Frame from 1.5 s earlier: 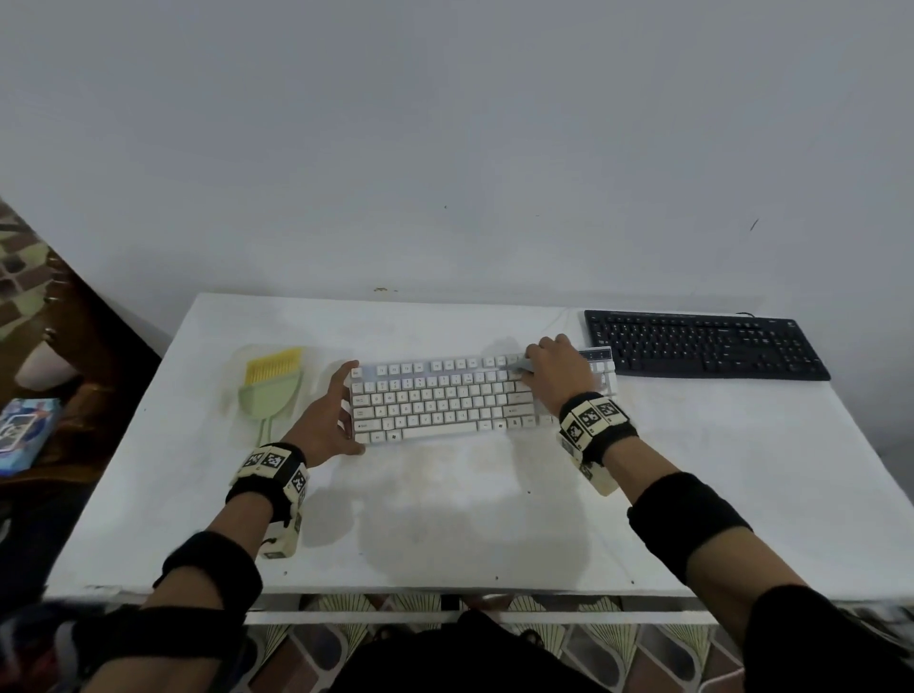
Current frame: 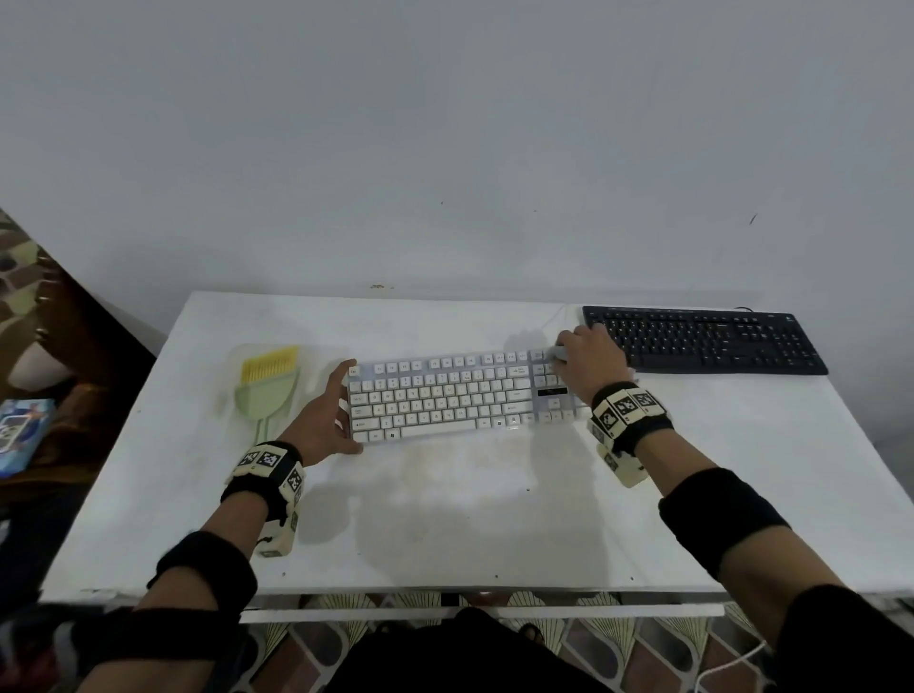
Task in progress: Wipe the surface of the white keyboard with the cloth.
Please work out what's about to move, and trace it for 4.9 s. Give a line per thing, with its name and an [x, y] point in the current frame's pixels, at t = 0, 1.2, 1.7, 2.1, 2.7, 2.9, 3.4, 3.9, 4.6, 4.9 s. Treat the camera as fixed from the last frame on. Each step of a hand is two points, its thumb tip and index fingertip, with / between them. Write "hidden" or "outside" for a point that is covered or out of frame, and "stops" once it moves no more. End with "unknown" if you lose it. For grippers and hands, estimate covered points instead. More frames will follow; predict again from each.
small gray cloth: [558, 353] [592, 355] [604, 349] [396, 379] [364, 388] [355, 395] [385, 389] [403, 386] [436, 381] [449, 379]
right hand: [549, 353]/[558, 351] [600, 360]/[604, 358] [605, 351]/[612, 351] [394, 385]/[397, 377] [364, 398]/[369, 384] [359, 397]/[361, 386] [383, 388]/[399, 386] [403, 389]/[408, 377] [451, 378]/[455, 374] [452, 379]/[460, 372]

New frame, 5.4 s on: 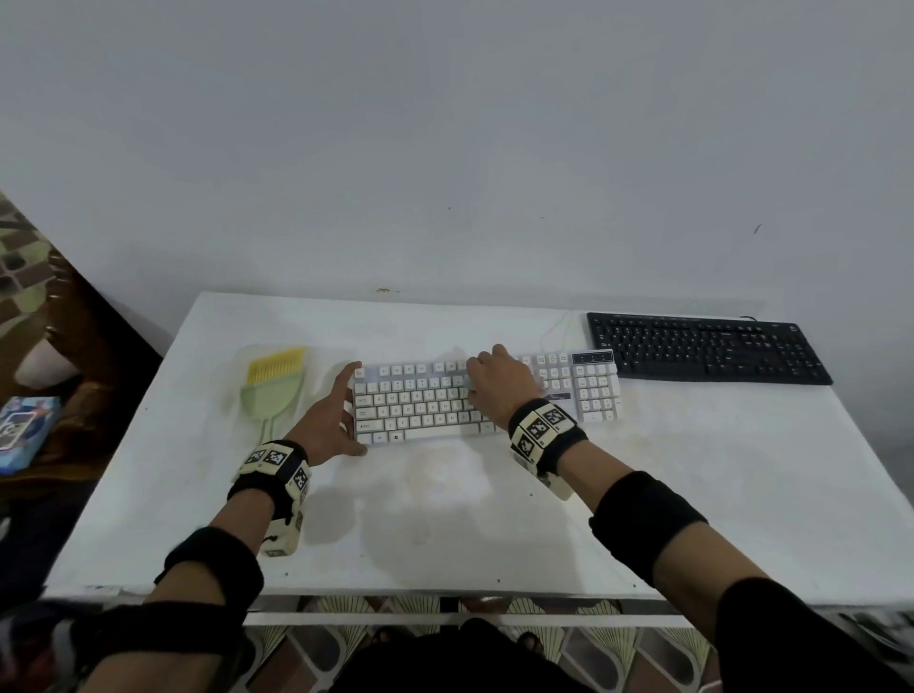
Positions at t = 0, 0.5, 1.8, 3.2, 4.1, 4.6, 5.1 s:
small gray cloth: [470, 383] [480, 383] [564, 378] [622, 372] [616, 372] [601, 365] [360, 408]
right hand: [479, 382]/[480, 374] [485, 382]/[485, 369] [558, 375]/[563, 385] [616, 369]/[624, 384] [612, 371]/[619, 388] [595, 364]/[605, 377] [364, 413]/[367, 402]

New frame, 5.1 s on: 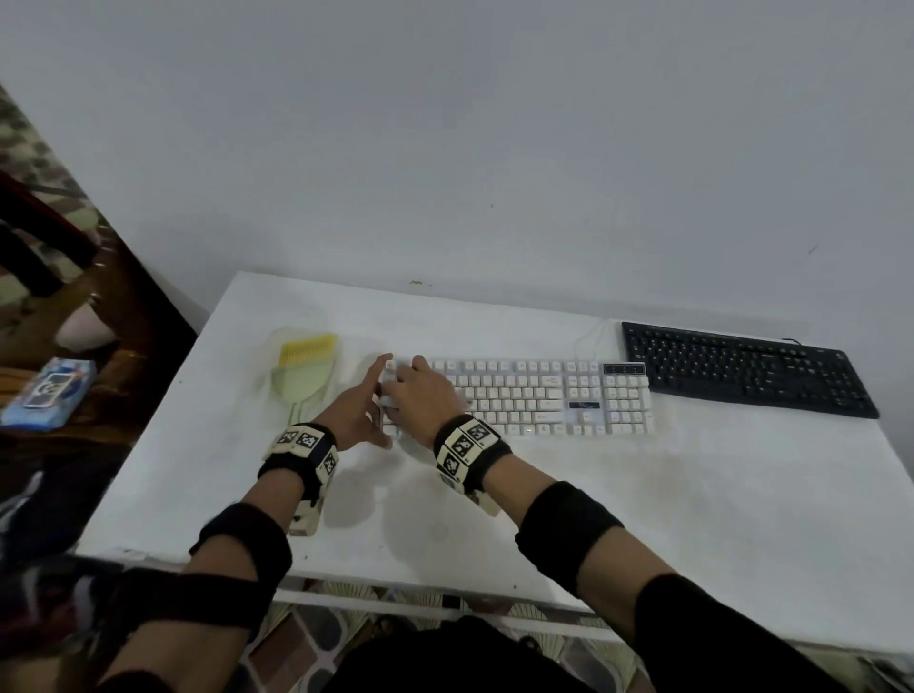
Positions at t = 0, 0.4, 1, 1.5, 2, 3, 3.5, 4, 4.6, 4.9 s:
small gray cloth: [387, 400] [400, 398] [418, 396] [434, 394] [456, 395] [459, 390] [517, 392] [530, 395] [526, 390] [544, 394]
right hand: [391, 405]/[395, 395] [413, 392]/[415, 389] [402, 397]/[409, 394] [438, 397]/[445, 391] [469, 393]/[470, 389] [458, 390]/[464, 383] [513, 392]/[517, 383] [534, 394]/[539, 394] [528, 392]/[535, 397] [557, 391]/[559, 392]

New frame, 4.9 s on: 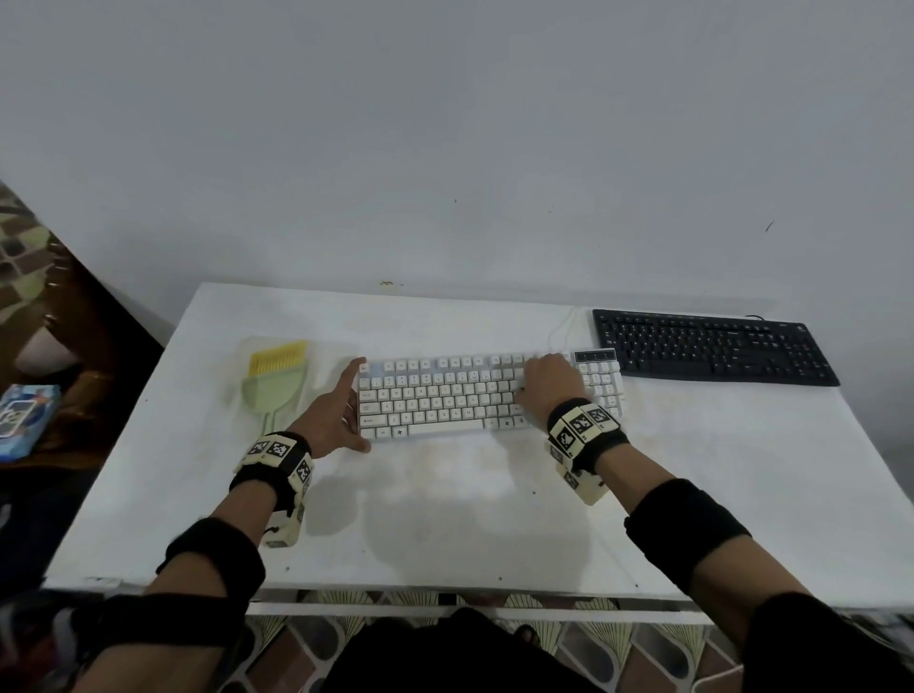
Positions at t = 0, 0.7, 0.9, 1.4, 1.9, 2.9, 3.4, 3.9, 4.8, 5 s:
small gray cloth: [520, 386] [563, 383] [555, 387] [553, 386] [588, 386] [446, 395] hidden hidden hidden hidden
right hand: [532, 382]/[535, 383] [564, 381]/[569, 389] [556, 387]/[563, 398] [553, 387]/[560, 392] [590, 389]/[594, 406] [438, 398]/[448, 409] [409, 402]/[409, 399] [399, 398]/[400, 397] [427, 407]/[417, 398] [464, 399]/[457, 397]

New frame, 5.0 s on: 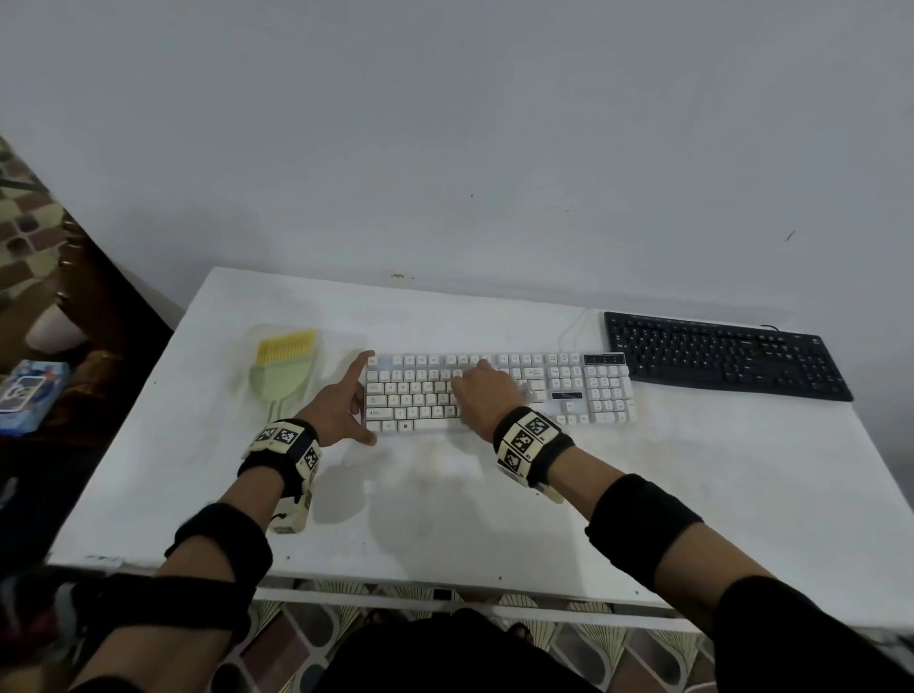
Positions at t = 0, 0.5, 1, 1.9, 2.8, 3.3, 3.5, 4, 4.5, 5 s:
small gray cloth: hidden hidden hidden [561, 391] [604, 387] [613, 392] [620, 389] [603, 392] [488, 383] [478, 391]
right hand: [471, 397]/[464, 394] [500, 399]/[497, 395] [530, 395]/[526, 391] [560, 394]/[564, 398] [606, 393]/[613, 402] [617, 396]/[616, 406] [620, 395]/[622, 402] [605, 399]/[607, 406] [476, 388]/[482, 402] [409, 421]/[420, 415]

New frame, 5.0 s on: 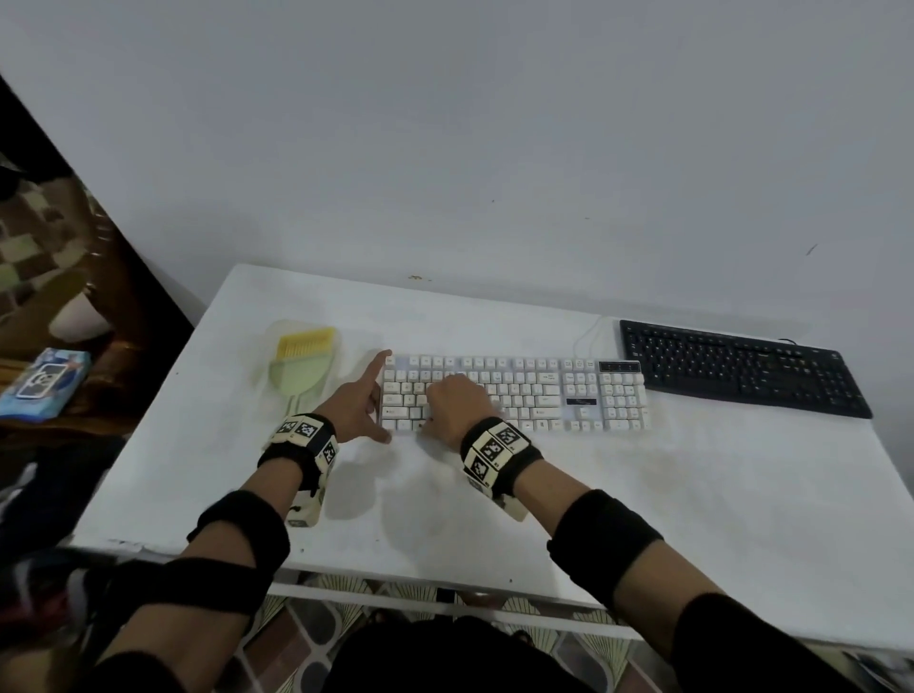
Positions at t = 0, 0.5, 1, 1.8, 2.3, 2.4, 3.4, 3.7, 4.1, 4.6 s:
small gray cloth: [495, 393] [485, 401] [475, 409] [523, 410] [536, 405] [539, 403] [599, 408] [643, 408] [638, 410] [634, 411]
right hand: [425, 420]/[436, 415] [428, 418]/[439, 412] [477, 414]/[484, 411] [517, 419]/[530, 411] [545, 412]/[558, 406] [536, 407]/[549, 409] [600, 411]/[607, 416] [636, 411]/[648, 418] [633, 415]/[642, 421] [631, 415]/[639, 418]

